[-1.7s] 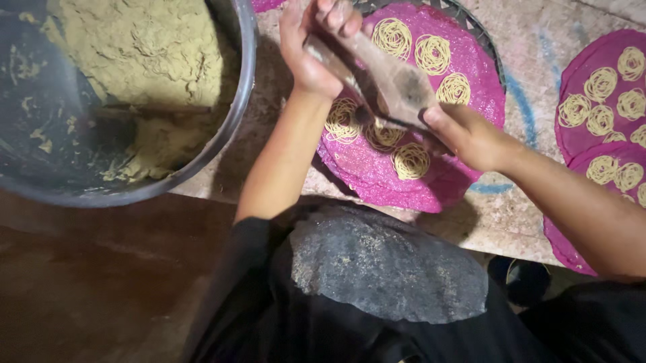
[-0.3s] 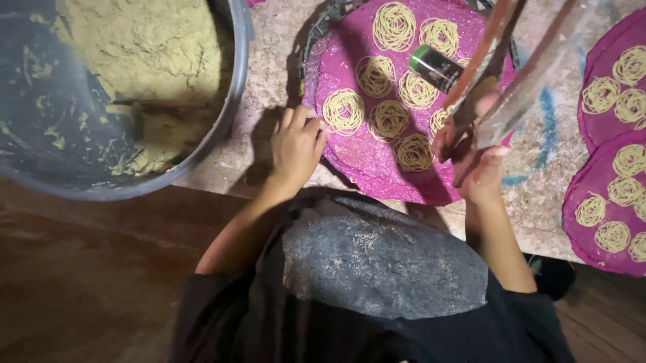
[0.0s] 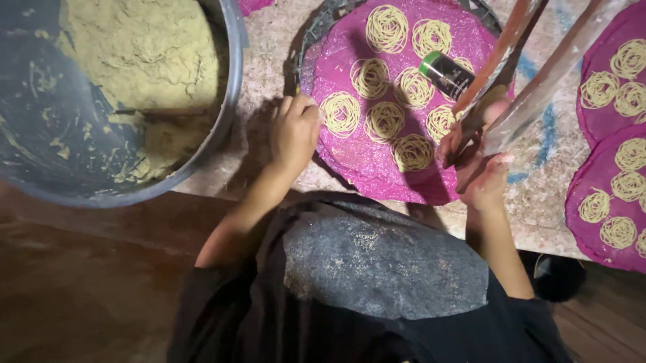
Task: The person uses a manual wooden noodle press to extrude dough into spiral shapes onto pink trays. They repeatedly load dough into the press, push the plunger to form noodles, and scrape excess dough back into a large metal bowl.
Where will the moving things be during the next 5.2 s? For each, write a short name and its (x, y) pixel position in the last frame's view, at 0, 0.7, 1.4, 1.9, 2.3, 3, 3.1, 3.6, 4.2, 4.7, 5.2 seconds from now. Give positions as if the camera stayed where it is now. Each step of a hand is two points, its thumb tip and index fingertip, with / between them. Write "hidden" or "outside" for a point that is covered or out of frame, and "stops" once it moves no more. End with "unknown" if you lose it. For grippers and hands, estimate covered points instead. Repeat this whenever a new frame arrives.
wooden noodle press: (497, 89) (574, 46) (564, 68) (564, 68) (564, 68) (564, 68) (564, 68) (575, 53) (411, 153) (395, 124) (400, 122)
round pink sheet with nine noodle spirals: (404, 101) (404, 101) (403, 102) (402, 98) (487, 132) (562, 191) stops
left hand: (320, 119)/(317, 116) (310, 118)/(295, 77) (325, 59)/(313, 23) (313, 47)/(338, 25) (408, 76)/(435, 57) (484, 152)/(500, 142) (470, 161)/(489, 146) (377, 128)/(372, 94) (290, 62)/(350, 57) (287, 58)/(320, 76) (281, 55)/(320, 70)
right hand: (512, 165)/(460, 134) (547, 73)/(569, 57) (472, 107)/(484, 95) (470, 79)/(480, 75) (573, 141)/(579, 138) (606, 163)/(626, 157) (554, 121)/(597, 102) (532, 77)/(585, 42) (455, 157)/(431, 185) (429, 134)/(433, 154) (434, 132)/(434, 142)

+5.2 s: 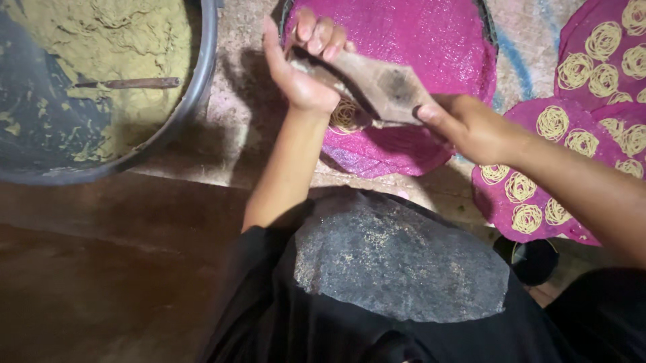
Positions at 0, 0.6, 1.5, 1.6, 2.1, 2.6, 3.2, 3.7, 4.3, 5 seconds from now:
wooden noodle press: (387, 89) (378, 64) (353, 35) (342, 34) (335, 29) outside (393, 1) (372, 2) (366, 6) (409, 15)
left hand: (259, 19)/(302, 38) (324, 83)/(334, 55) outside outside outside outside (321, 82)/(317, 30) outside outside (318, 58)/(335, 1)
right hand: (421, 106)/(420, 120) (407, 90)/(406, 90) (394, 47)/(403, 82) (379, 50)/(385, 72) (373, 42)/(380, 64) (385, 17)/(394, 44) (412, 58)/(407, 51) (398, 11)/(394, 51) (385, 19)/(392, 41) (427, 20)/(388, 61)

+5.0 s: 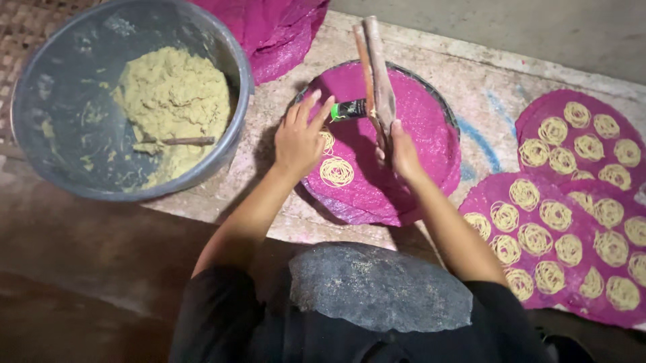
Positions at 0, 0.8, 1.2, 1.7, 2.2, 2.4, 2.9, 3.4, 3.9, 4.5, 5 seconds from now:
wooden noodle press: (378, 101) (364, 102) (345, 119) (316, 268) (265, 196) (285, 178) (258, 151) (134, 85) (129, 84) (120, 83) (182, 121)
yellow noodle spiral: (326, 141) (326, 141) (326, 141) (326, 141) (326, 141) (326, 141) (324, 140) (322, 139) (319, 140) (327, 135) (313, 106)
left hand: (319, 131)/(331, 94) (317, 156)/(326, 122) (335, 155)/(325, 116) (320, 244)/(334, 234) (235, 211)/(258, 209) (273, 206)/(283, 211) (263, 177)/(274, 178) (135, 104)/(175, 58) (136, 109)/(170, 60) (125, 103)/(164, 55) (200, 120)/(207, 114)
right hand: (397, 108)/(373, 136) (380, 107)/(363, 138) (362, 144)/(364, 149) (357, 260)/(361, 244) (344, 137)/(344, 132) (329, 143)/(322, 125) (360, 127)/(346, 97) (323, 149)/(325, 122) (325, 147)/(327, 136) (337, 140)/(338, 131) (343, 98)/(332, 95)

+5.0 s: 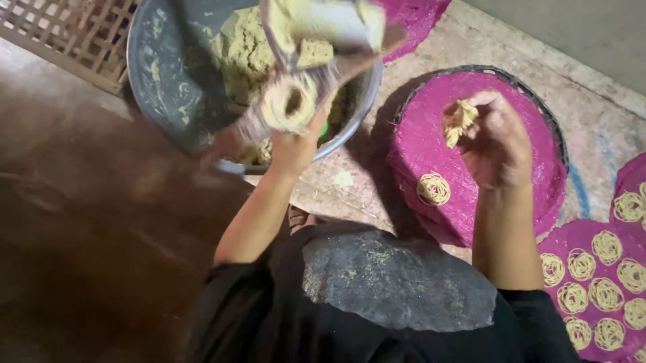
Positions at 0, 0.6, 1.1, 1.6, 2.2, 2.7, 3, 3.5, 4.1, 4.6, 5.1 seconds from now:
wooden noodle press: (295, 96) (240, 181) (209, 182) (193, 104) (193, 106) (184, 99) (200, 102) (226, 95) (185, 69) (199, 55) (237, 80)
wooden-handled dough spatula: (278, 114) (278, 114) (278, 114) (278, 114) (276, 120) (294, 143) (280, 92) (255, 101) (236, 47) (266, 68) (257, 75)
yellow noodle spiral: (460, 121) (419, 126) (372, 130) (189, 115) (191, 116) (181, 105) hidden hidden hidden hidden hidden
left hand: (316, 100)/(320, 93) (238, 165)/(214, 124) (206, 165)/(186, 139) (222, 93)/(174, 58) (223, 102)/(167, 67) (215, 98)/(171, 67) (228, 104)/(197, 62) (238, 116)/(232, 83) (217, 74)/(179, 38) (227, 68)/(198, 23) (253, 97)/(233, 46)
right hand: (492, 119)/(476, 110) (445, 123)/(435, 127) (395, 122)/(385, 122) (278, 104)/(269, 88) (303, 119)/(287, 119) (318, 146)/(296, 142) (324, 96)/(302, 91) (318, 105)/(306, 91) (301, 70)/(279, 48) (291, 85)/(281, 55) (293, 85)/(295, 83)

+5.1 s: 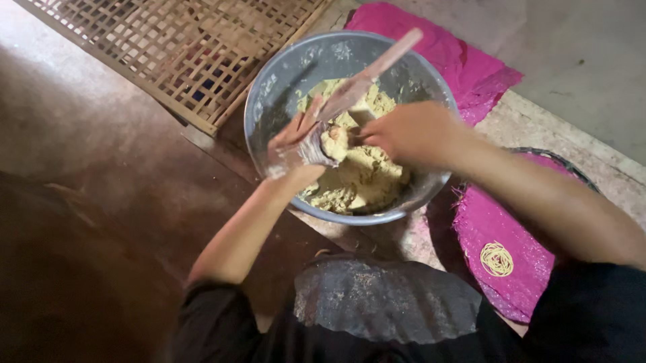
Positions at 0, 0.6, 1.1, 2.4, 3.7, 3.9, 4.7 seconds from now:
wooden noodle press: (321, 136) (321, 140) (299, 114) (519, 260) (544, 222) (546, 224) (541, 215)
wooden-handled dough spatula: (355, 138) (344, 158) (344, 137) (346, 189) stops
left hand: (331, 152)/(325, 109) (338, 174)/(333, 125) (318, 125)/(299, 91) (494, 274)/(500, 254) (486, 150)/(515, 146) (485, 151)/(512, 152) unknown
right hand: (379, 149)/(377, 146) (379, 165)/(376, 152) (373, 162)/(360, 148) outside (585, 256)/(544, 266) (587, 255)/(543, 273) (589, 238)/(550, 257)

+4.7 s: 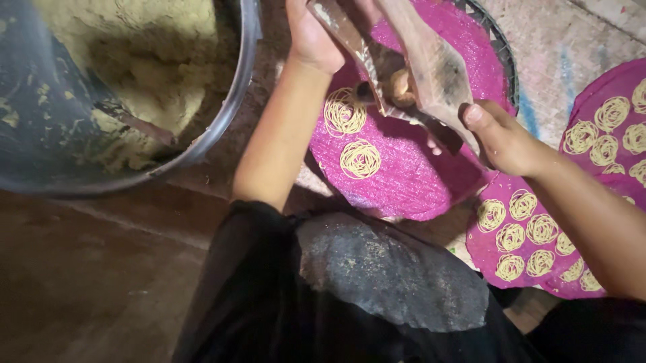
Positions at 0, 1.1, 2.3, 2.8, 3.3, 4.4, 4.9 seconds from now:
wooden noodle press: (426, 81) (494, 107) (408, 45) (405, 34) (425, 18) (459, 13) outside
right hand: (470, 105)/(439, 129) (535, 161)/(468, 127) (441, 74)/(433, 103) (444, 59)/(431, 82) (457, 45)/(442, 66) (488, 40)/(470, 79) (492, 22)/(475, 61)

